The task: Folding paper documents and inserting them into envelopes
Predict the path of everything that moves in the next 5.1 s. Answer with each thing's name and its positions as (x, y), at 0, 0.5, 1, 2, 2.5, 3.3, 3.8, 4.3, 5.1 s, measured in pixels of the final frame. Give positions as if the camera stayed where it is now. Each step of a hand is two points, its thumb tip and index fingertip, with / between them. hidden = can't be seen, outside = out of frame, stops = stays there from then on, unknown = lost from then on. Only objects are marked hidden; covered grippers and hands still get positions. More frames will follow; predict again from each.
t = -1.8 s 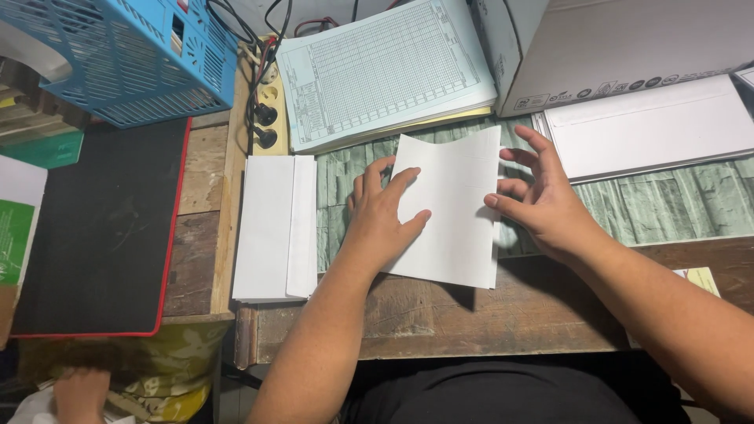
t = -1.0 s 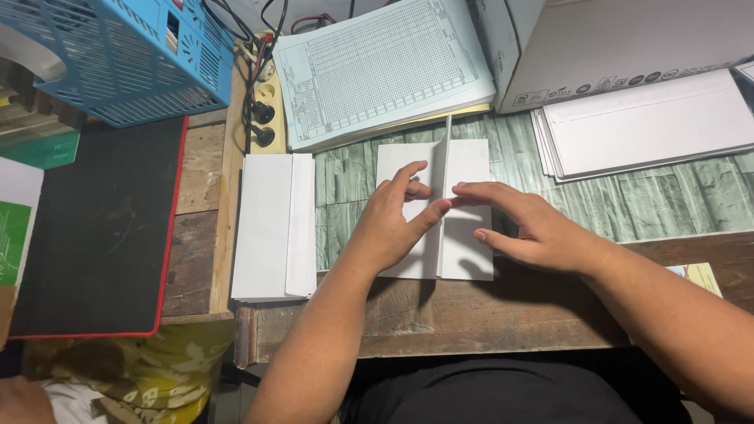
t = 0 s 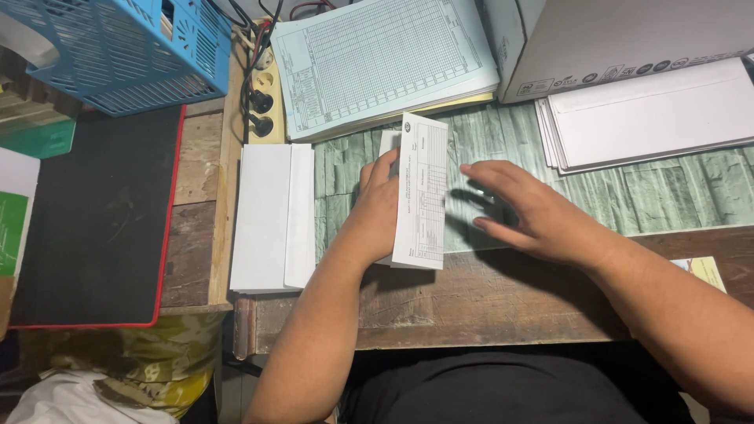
white printed form: (422, 193) (441, 193) (444, 199) (431, 202) (424, 203) (426, 209) (419, 212) (433, 211) (437, 211)
left hand: (431, 221)/(427, 192) (444, 212)/(431, 171) (402, 192)/(415, 149) (430, 261)/(424, 176) (426, 260)/(419, 178) (425, 265)/(415, 180) (425, 264)/(414, 177) (425, 264)/(416, 179) (426, 265)/(424, 182)
right hand: (481, 224)/(462, 172) (459, 227)/(450, 195) (459, 234)/(453, 196) (449, 244)/(442, 198) (448, 244)/(440, 195) (466, 205)/(446, 157) (484, 296)/(447, 240) (552, 229)/(530, 192) (660, 156)/(661, 156)

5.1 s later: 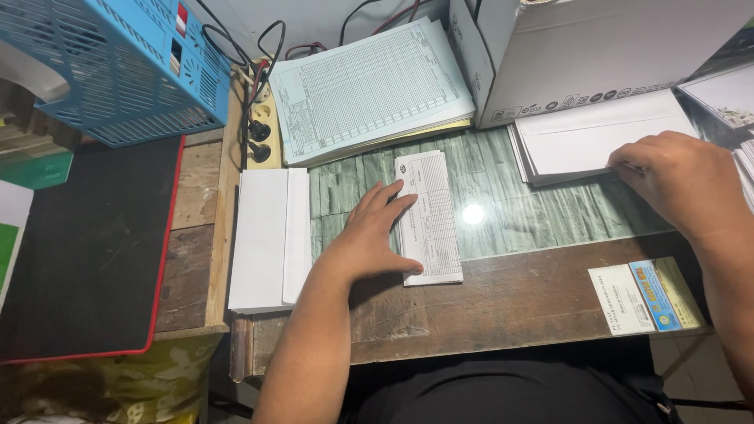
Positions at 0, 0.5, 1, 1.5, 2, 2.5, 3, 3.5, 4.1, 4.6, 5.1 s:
white printed form: (429, 218) (432, 215) (482, 258) (482, 258) (482, 258) (482, 258) (482, 258) (482, 215) (483, 238) (481, 184) (470, 204)
white envelope: (606, 132) (490, 175) (422, 217) (443, 192) (426, 198) (436, 202) (389, 194) (398, 194) (398, 196) (392, 193) (401, 196)
left hand: (420, 274)/(414, 197) (451, 279)/(443, 207) (464, 248)/(419, 262) (443, 208)/(446, 226) (412, 202)/(385, 162) (430, 217)/(370, 144) (393, 200)/(355, 148) (401, 194)/(354, 144) (401, 192)/(355, 150) (400, 185)/(366, 154) (415, 200)/(419, 167)
right hand: (619, 169)/(620, 169) (520, 227)/(518, 210) (442, 235)/(438, 169) (463, 190)/(454, 166) (448, 211)/(439, 202) (450, 206)/(446, 210) (464, 187)/(465, 165) (467, 230)/(465, 155) (463, 232)/(470, 196) (478, 174)/(482, 164) (459, 204)/(464, 195)

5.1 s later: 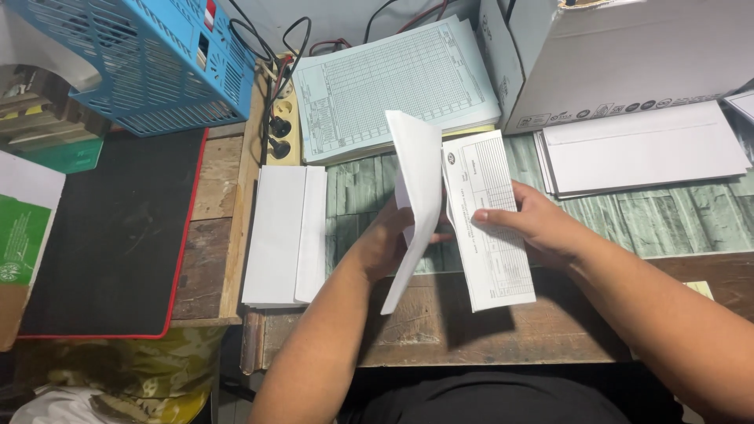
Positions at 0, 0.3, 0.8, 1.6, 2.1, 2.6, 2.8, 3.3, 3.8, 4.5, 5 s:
white printed form: (488, 221) (479, 234) (506, 196) (496, 198) (495, 247) (512, 163) (503, 173) (477, 185) (474, 190) (480, 189) (493, 198)
white envelope: (417, 203) (412, 212) (397, 195) (411, 218) (421, 226) (391, 184) (394, 186) (402, 187) (405, 187) (435, 196) (454, 208)
left hand: (430, 209)/(437, 173) (421, 211)/(441, 193) (398, 188)/(372, 149) (423, 212)/(422, 163) (434, 224)/(436, 168) (399, 182)/(338, 145) (415, 190)/(337, 144) (422, 194)/(356, 144) (438, 205)/(358, 148) (431, 193)/(407, 162) (437, 199)/(437, 174)
right hand: (476, 214)/(482, 204) (479, 213)/(482, 171) (547, 147)/(559, 141) (511, 200)/(511, 172) (502, 256)/(490, 235) (522, 203)/(514, 165) (519, 215)/(520, 144) (484, 239)/(487, 162) (483, 226)/(479, 170) (484, 211)/(491, 145) (495, 210)/(506, 149)

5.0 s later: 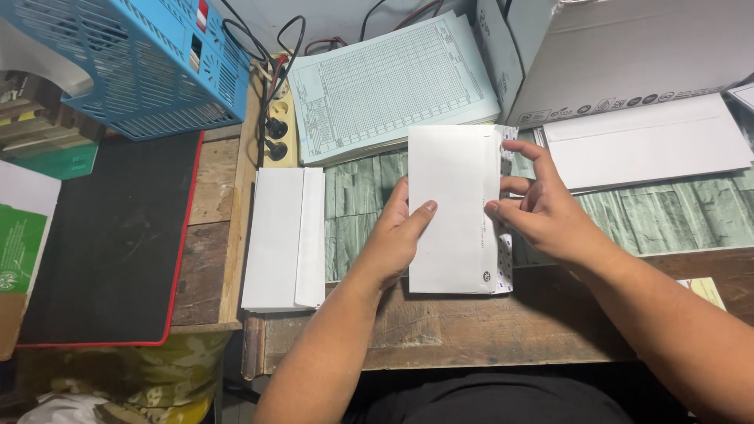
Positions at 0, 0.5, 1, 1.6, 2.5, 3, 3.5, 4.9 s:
white envelope: (454, 210) (457, 213) (449, 203) (436, 188) (282, 236) stops
light blue printed form: (392, 88) (392, 88) (392, 88) (392, 88) (392, 88) (392, 88) (397, 98) (367, 115)
left hand: (435, 201)/(436, 175) (457, 218)/(436, 176) (447, 208)/(418, 168) (451, 242)/(409, 162) (343, 227)/(297, 198) (386, 155)/(386, 130) (382, 154)/(386, 143) (377, 161)/(340, 152)
right hand: (494, 211)/(505, 148) (485, 220)/(480, 179) (502, 180)/(494, 191) (490, 226)/(447, 202) (480, 245)/(438, 224) (473, 248)/(445, 243) (471, 239)/(449, 243) (516, 172)/(500, 170)

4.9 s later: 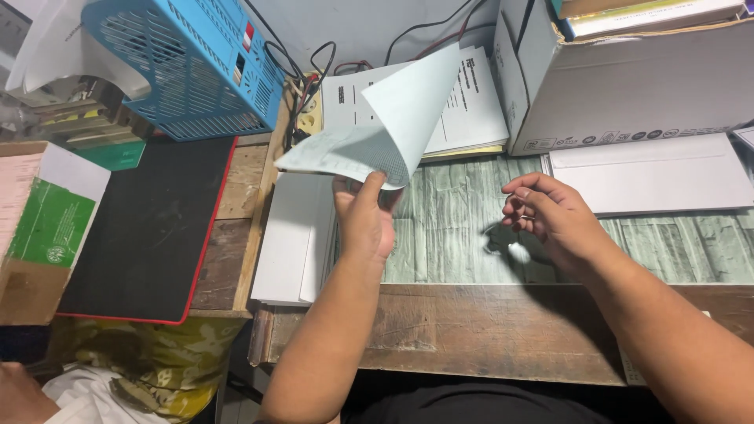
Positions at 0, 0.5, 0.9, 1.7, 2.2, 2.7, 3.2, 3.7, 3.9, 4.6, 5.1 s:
light blue printed form: (383, 130) (352, 155) (394, 142) (459, 192) (432, 210) (411, 245) (426, 244) (433, 223) (437, 227) (410, 237) (413, 238)
left hand: (391, 172)/(359, 162) (375, 179)/(384, 187) (429, 199)/(420, 147) (410, 287)/(470, 234) (415, 323)/(402, 304) (485, 325)/(479, 268) (467, 266)/(453, 264) (459, 246)/(452, 227) (469, 249)/(471, 208) (438, 261)/(432, 216) (439, 260)/(438, 207)
right hand: (518, 191)/(504, 189) (513, 198)/(501, 189) (514, 200)/(506, 185) (525, 187)/(527, 170) (527, 183)/(533, 191) (520, 191)/(508, 186) (524, 199)/(500, 180) (503, 209)/(509, 176) (506, 203)/(527, 163) (467, 242)/(459, 214) (476, 260)/(464, 239)

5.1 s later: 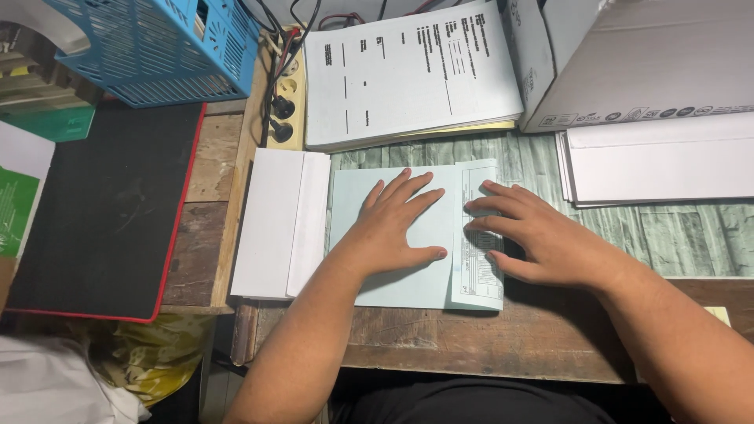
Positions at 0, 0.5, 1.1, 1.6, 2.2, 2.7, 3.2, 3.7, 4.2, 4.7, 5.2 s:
left hand: (443, 257)/(442, 195) (458, 267)/(453, 193) (457, 268)/(453, 192) (456, 267)/(451, 192) (456, 268)/(451, 191) (454, 271)/(448, 192) (456, 296)/(448, 191) (450, 299)/(445, 189) (450, 298)/(447, 189) (450, 299)/(447, 191) (456, 301)/(436, 169)
right hand: (485, 257)/(470, 231) (490, 261)/(466, 234) (473, 269)/(467, 204) (473, 274)/(467, 204) (470, 278)/(466, 202) (469, 278)/(464, 202) (468, 267)/(474, 183) (493, 394)/(481, 288) (470, 237)/(480, 169) outside/(489, 346) (454, 230)/(483, 152)

